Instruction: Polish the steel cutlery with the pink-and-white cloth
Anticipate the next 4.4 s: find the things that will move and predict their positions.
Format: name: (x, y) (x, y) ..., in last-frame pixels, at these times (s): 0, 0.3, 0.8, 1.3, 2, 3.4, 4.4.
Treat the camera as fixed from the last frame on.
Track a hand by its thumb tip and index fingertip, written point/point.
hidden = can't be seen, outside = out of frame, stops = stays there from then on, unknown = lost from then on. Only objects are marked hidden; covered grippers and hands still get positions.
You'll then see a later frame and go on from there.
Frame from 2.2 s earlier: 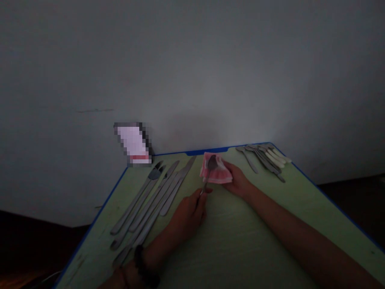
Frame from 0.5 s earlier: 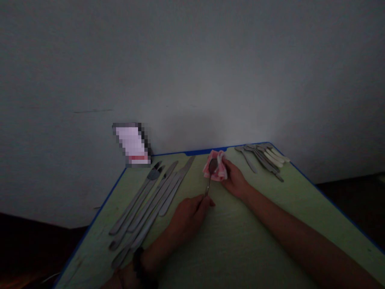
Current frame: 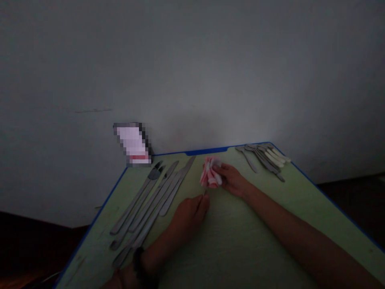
steel spoon: (206, 191) (208, 193) (207, 191) (205, 195) (207, 195) (212, 190) (210, 183)
left hand: (209, 198)/(204, 215) (211, 204)/(207, 215) (210, 200)/(202, 220) (210, 202)/(204, 219) (211, 204)/(203, 221) (214, 207)/(211, 218) (209, 199)/(206, 210)
right hand: (213, 168)/(210, 167) (212, 171)/(209, 169) (216, 165)/(211, 161) (212, 168)/(206, 167) (210, 170)/(207, 169) (221, 161)/(216, 162) (214, 165)/(209, 170)

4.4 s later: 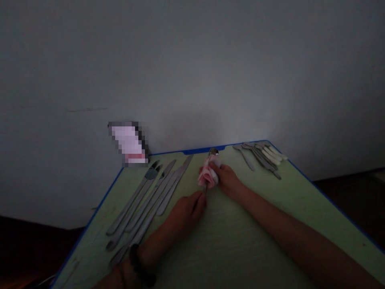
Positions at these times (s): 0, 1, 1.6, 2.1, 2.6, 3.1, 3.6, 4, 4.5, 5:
pink-and-white cloth: (209, 173) (217, 166) (214, 170) (213, 171) (213, 171) (212, 173) (214, 172) (213, 173) (212, 174) (215, 170)
steel spoon: (207, 181) (203, 185) (204, 187) (204, 189) (204, 188) (201, 186) (205, 188) (202, 186) (203, 187) (206, 187)
left hand: (206, 198)/(204, 209) (202, 193)/(205, 181) (203, 198)/(206, 181) (204, 199)/(208, 181) (205, 196)/(207, 181) (201, 192)/(203, 179) (205, 195)/(207, 181) (201, 189)/(203, 182) (204, 192)/(202, 208) (205, 197)/(203, 212)
right hand: (210, 164)/(206, 169) (222, 155)/(213, 156) (210, 167)/(209, 164) (215, 161)/(208, 169) (210, 165)/(206, 166) (209, 170)/(206, 165) (215, 160)/(207, 167) (210, 168)/(207, 166) (212, 163)/(207, 166) (217, 157)/(210, 162)

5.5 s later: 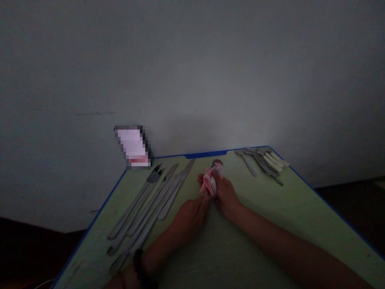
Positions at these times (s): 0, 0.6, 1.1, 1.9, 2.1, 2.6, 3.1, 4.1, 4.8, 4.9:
pink-and-white cloth: (211, 180) (215, 174) (218, 171) (218, 171) (218, 171) (218, 171) (215, 172) (216, 172) (220, 173) (220, 172)
steel spoon: (207, 188) (192, 174) (204, 178) (254, 153) (258, 156) hidden hidden hidden hidden hidden
steel table knife: (176, 189) (176, 189) (176, 189) (176, 189) (176, 189) (176, 189) (176, 189) (189, 191) (197, 181) (196, 179)
left hand: (206, 207)/(209, 211) (191, 187)/(192, 205) (205, 191)/(203, 209) (217, 188)/(218, 180) (218, 187)/(219, 174) (218, 188)/(219, 175) (211, 187)/(211, 177) (184, 204)/(186, 207) (199, 190)/(195, 193) (196, 189)/(194, 194)
right hand: (214, 170)/(206, 175) (216, 165)/(214, 166) (202, 182)/(204, 189) (253, 158)/(252, 159) (251, 162)/(247, 158) (250, 164)/(245, 163) (221, 170)/(219, 158) (221, 176)/(219, 159) (224, 164)/(222, 164) (226, 162)/(221, 164)

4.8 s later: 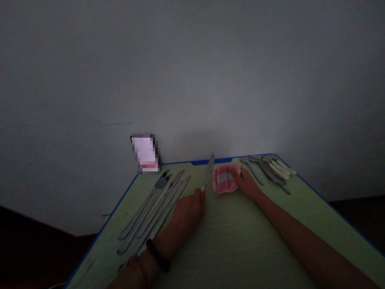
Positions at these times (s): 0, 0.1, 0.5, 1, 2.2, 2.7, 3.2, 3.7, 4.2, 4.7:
pink-and-white cloth: (226, 179) (227, 178) (232, 180) (223, 179) (218, 174) (215, 177) (219, 174) (221, 175) (218, 182) (220, 181)
steel table knife: (204, 186) (203, 184) (197, 181) (195, 178) (210, 181) (214, 181) (217, 182) stops
left hand: (205, 195)/(202, 198) (203, 194)/(201, 199) (200, 187)/(200, 198) (198, 186)/(199, 196) (207, 188)/(209, 193) (212, 192)/(208, 193) (214, 195)/(216, 200) (218, 204)/(218, 209) (217, 201)/(215, 214) (218, 199)/(215, 213)
right hand: (230, 170)/(228, 170) (232, 168)/(228, 170) (234, 172)/(229, 170) (228, 168)/(225, 169) (224, 176)/(218, 176) (222, 175)/(220, 173) (225, 173)/(224, 170) (228, 167)/(223, 170) (224, 174)/(222, 178) (231, 169)/(223, 173)

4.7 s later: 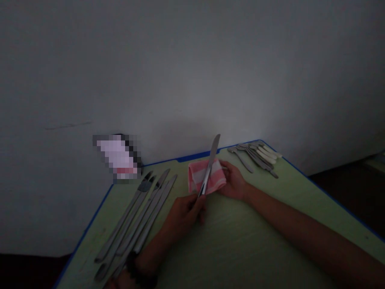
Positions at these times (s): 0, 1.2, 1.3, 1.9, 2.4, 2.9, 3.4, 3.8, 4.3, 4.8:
pink-and-white cloth: (206, 177) (203, 179) (205, 176) (207, 169) (215, 165) (218, 165) (215, 167) (213, 169) (222, 164) (220, 165)
steel table knife: (205, 180) (204, 189) (206, 191) (204, 185) (209, 186) (211, 187) (211, 188) (211, 188) (219, 194) (220, 193)
left hand: (205, 196)/(204, 212) (207, 210)/(197, 224) (207, 214)/(196, 229) (204, 198)/(204, 203) (206, 206)/(206, 206) (207, 208)/(208, 204) (208, 213)/(213, 207) (211, 218)/(220, 204) (215, 236)/(223, 232) (218, 241)/(226, 229)
right hand: (217, 162)/(209, 168) (206, 175)/(203, 175) (208, 170)/(206, 171) (212, 164)/(210, 165) (219, 156)/(215, 161) (222, 155)/(220, 159) (220, 156)/(215, 161) (219, 157)/(214, 163) (225, 154)/(222, 153) (222, 155)/(218, 155)

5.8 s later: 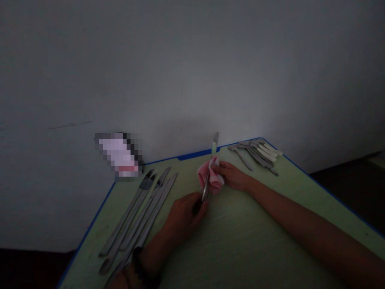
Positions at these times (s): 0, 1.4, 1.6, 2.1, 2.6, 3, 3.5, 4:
pink-and-white cloth: (211, 175) (211, 175) (215, 167) (217, 164) (213, 166) (212, 170) (209, 172) (211, 163)
steel table knife: (208, 177) (210, 184) (214, 192) (211, 186) (202, 184) (202, 180) (202, 182) (199, 181)
left hand: (207, 203)/(204, 210) (209, 208)/(207, 210) (210, 221)/(204, 224) (207, 210)/(207, 210) (196, 190)/(204, 199) (201, 191)/(200, 202) (202, 195)/(203, 197) (193, 187)/(198, 181)
right hand: (212, 166)/(211, 169) (212, 164)/(211, 168) (218, 155)/(216, 160) (220, 153)/(217, 158) (219, 156)/(215, 159) (217, 159)/(214, 161) (214, 162)/(212, 165) (218, 155)/(214, 157)

